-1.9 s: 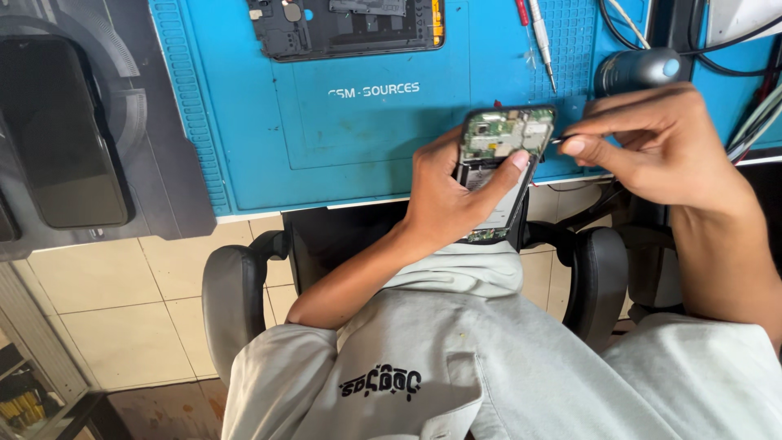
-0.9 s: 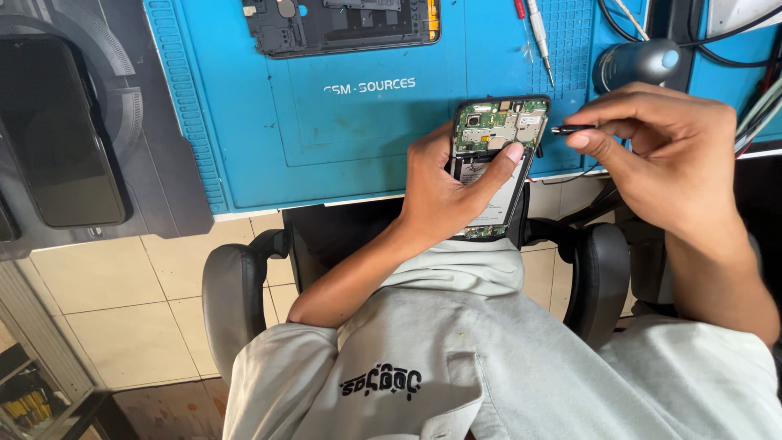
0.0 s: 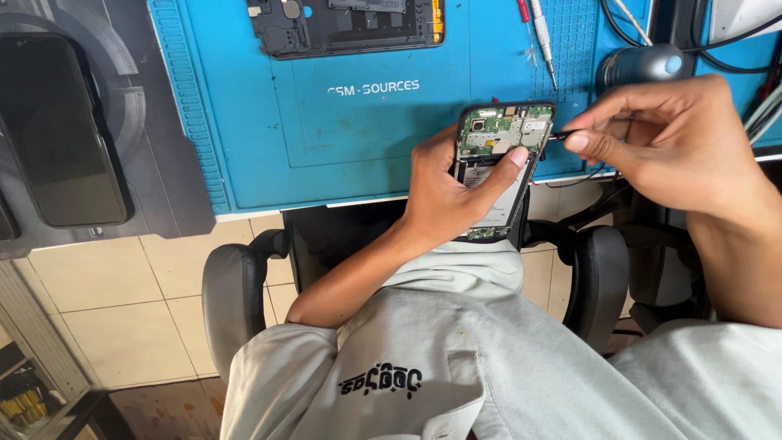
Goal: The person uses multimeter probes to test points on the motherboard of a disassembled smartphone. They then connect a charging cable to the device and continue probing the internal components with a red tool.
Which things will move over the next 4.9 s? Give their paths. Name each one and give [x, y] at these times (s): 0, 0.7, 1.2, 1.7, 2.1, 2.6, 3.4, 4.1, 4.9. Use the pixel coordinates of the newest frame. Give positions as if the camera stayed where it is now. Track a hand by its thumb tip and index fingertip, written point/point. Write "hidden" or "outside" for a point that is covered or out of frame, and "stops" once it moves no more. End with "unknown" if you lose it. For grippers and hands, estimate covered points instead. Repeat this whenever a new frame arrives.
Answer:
opened smartphone with exposed motherboard: [499, 172] [492, 166] [500, 166] [500, 167] [499, 183] [499, 191] [465, 184] [469, 184] [449, 160]
black alligator clip lead: [567, 136] [555, 125] [568, 121] [571, 130] [575, 179] [568, 195] [531, 166] [535, 165] [514, 119]
red alligator clip lead: [495, 101] [495, 101] hidden hidden hidden hidden [553, 156] [550, 159] [675, 136]
left hand: [522, 153]/[520, 129] [516, 148]/[508, 119] [524, 146]/[522, 122] [524, 150]/[524, 129] [521, 180]/[529, 164] [521, 196]/[521, 173] [494, 171]/[489, 153] [495, 171]/[492, 152] [456, 149]/[430, 98]
right hand: [575, 140]/[571, 129] [552, 129]/[556, 123] [616, 113]/[621, 78] [634, 115]/[635, 103] [550, 150]/[526, 116] [520, 160]/[516, 128] [558, 153]/[575, 145] [551, 155]/[571, 149] [665, 143]/[671, 135]

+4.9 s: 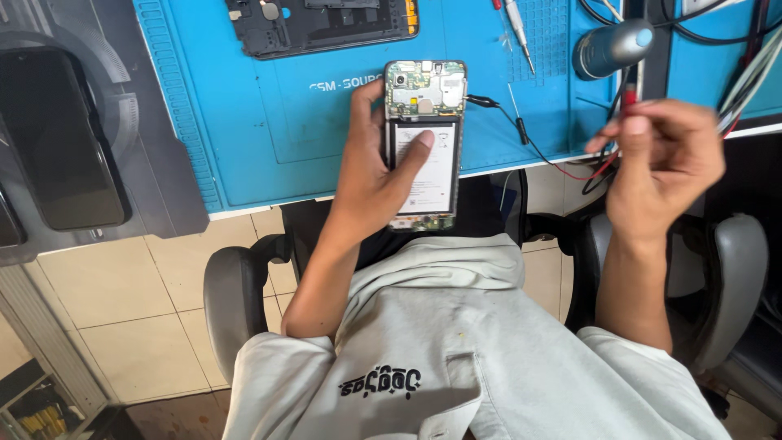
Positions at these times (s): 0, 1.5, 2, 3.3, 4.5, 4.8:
opened smartphone with exposed motherboard: [424, 144] [421, 127] stops
red alligator clip lead: [629, 100] [642, 178] [509, 159] [442, 103] [461, 101] [463, 100]
red needle probe: hidden hidden hidden [489, 39] [507, 71] [501, 73]
left hand: [429, 132]/[400, 86] [438, 158]/[393, 109] [395, 125]/[395, 119] [450, 115]/[456, 90] [466, 107]/[477, 97] [472, 110]/[481, 91]
right hand: [627, 113]/[632, 105] [634, 183]/[647, 171] [504, 171]/[531, 158] [489, 31]/[483, 16] [503, 72]/[507, 66] [495, 84]/[504, 49]

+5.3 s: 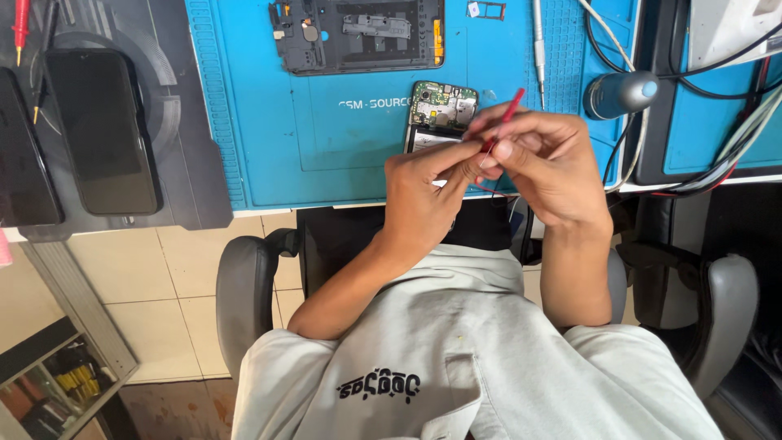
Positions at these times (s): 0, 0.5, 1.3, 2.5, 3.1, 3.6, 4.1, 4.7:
opened smartphone with exposed motherboard: [435, 144] [441, 156] [451, 154] [497, 121] stops
black alligator clip lead: [489, 130] [489, 130] [499, 127] [551, 90] [544, 82] stops
red needle probe: [510, 111] [599, 125] [530, 154] [540, 181] [529, 176] stops
left hand: [487, 153]/[487, 134] [465, 191]/[405, 140] [468, 177]/[436, 147] [478, 141]/[468, 93] stops
right hand: [501, 147]/[497, 135] [556, 127]/[564, 112] [496, 157]/[499, 142] [501, 148]/[514, 142] [488, 142]/[505, 136] [487, 140]/[502, 134] [489, 143]/[503, 137] [493, 141]/[505, 138]

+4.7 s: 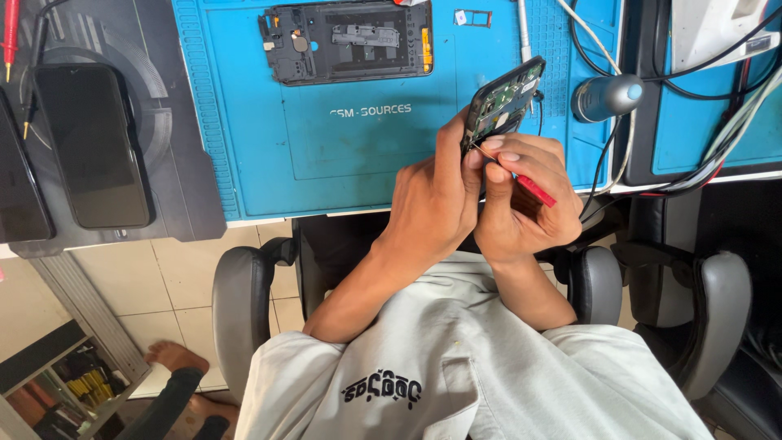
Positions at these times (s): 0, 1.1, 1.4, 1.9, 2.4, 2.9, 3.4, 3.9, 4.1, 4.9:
opened smartphone with exposed motherboard: [497, 128] [480, 150] [472, 156] [462, 173] [475, 158] [501, 124] [503, 131] [570, 100] [620, 110] [657, 112]
red needle probe: [533, 188] [540, 172] [552, 159] [547, 154] [559, 148] [556, 138] [554, 128] [655, 92] [691, 107] [708, 122]
left hand: [478, 151]/[469, 103] [469, 189]/[467, 103] [472, 202]/[460, 104] [470, 207]/[450, 121] [480, 198]/[466, 128] [499, 151]/[494, 97] [503, 161]/[498, 96] [582, 153]/[580, 73] [626, 167]/[635, 81] [648, 172]/[682, 95]
right hand: [494, 155]/[505, 151] [498, 150]/[512, 143] [505, 149]/[516, 138] [503, 153]/[510, 140] [515, 148]/[518, 138] [517, 164]/[521, 146] [525, 130]/[523, 127] [631, 99]/[631, 82] [669, 110]/[666, 96] [684, 128]/[687, 112]

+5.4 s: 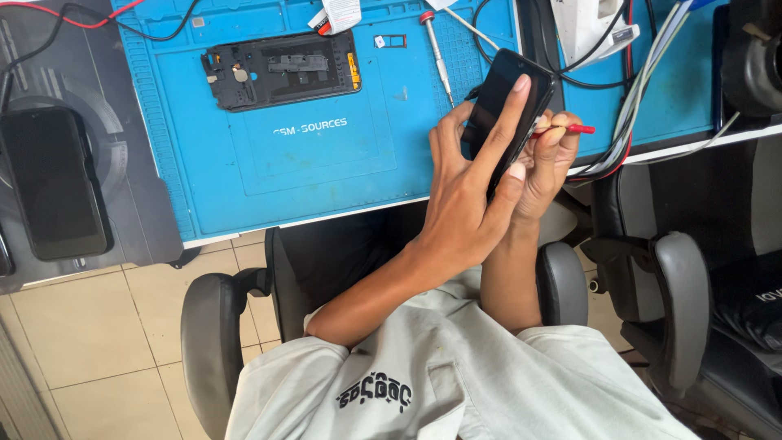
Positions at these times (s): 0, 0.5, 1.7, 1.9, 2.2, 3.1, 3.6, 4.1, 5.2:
opened smartphone with exposed motherboard: [506, 120] [507, 118] [493, 137] [491, 142] [493, 149] [491, 150] [489, 150] [489, 150] [421, 144]
red needle probe: [577, 128] [578, 127] [567, 165] [551, 179] [535, 183] [529, 187] [528, 185] [529, 185] hidden
left hand: [519, 171]/[518, 102] [520, 172]/[519, 103] [482, 175]/[496, 97] [471, 173]/[494, 103] [467, 167]/[487, 111] [463, 167]/[487, 117] [462, 168]/[485, 117] [459, 168]/[485, 123] [415, 127]/[440, 120]
right hand: [557, 136]/[559, 123] [561, 136]/[559, 123] [524, 151]/[537, 141] [509, 151]/[524, 144] [500, 146]/[512, 140] [496, 144]/[509, 140] [492, 146]/[506, 140] [493, 146]/[506, 142] [430, 261]/[428, 226]

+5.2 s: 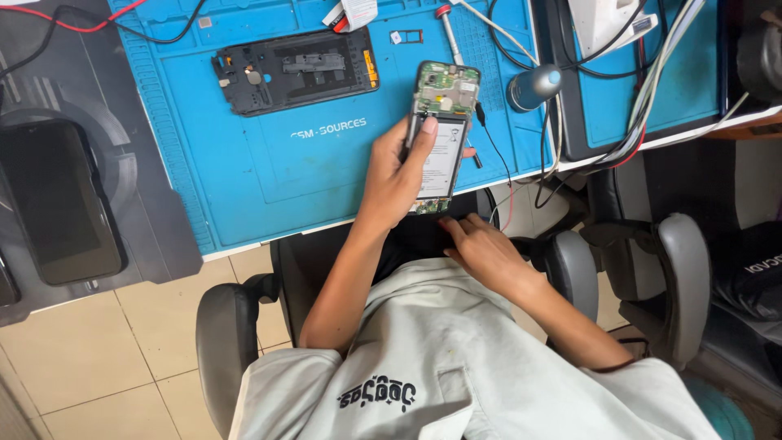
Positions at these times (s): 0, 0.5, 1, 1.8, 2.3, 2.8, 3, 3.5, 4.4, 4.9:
opened smartphone with exposed motherboard: [439, 138] [434, 138] [435, 140] [448, 142] [444, 148] [450, 151] [451, 153] [449, 152] [439, 101] [440, 100]
black alligator clip lead: [480, 114] [473, 114] [473, 116] [491, 123] [491, 127] [498, 130] [497, 132] [524, 117] hidden hidden
left hand: [433, 121]/[456, 113] [435, 125]/[451, 112] [439, 129]/[453, 113] [437, 129]/[460, 127] [419, 125]/[455, 139] [428, 136]/[458, 145] [429, 138]/[456, 147] [432, 139]/[460, 139] [458, 111]/[403, 52] [453, 111]/[403, 54]
right hand: [444, 254]/[441, 220] [529, 36]/outside unknown

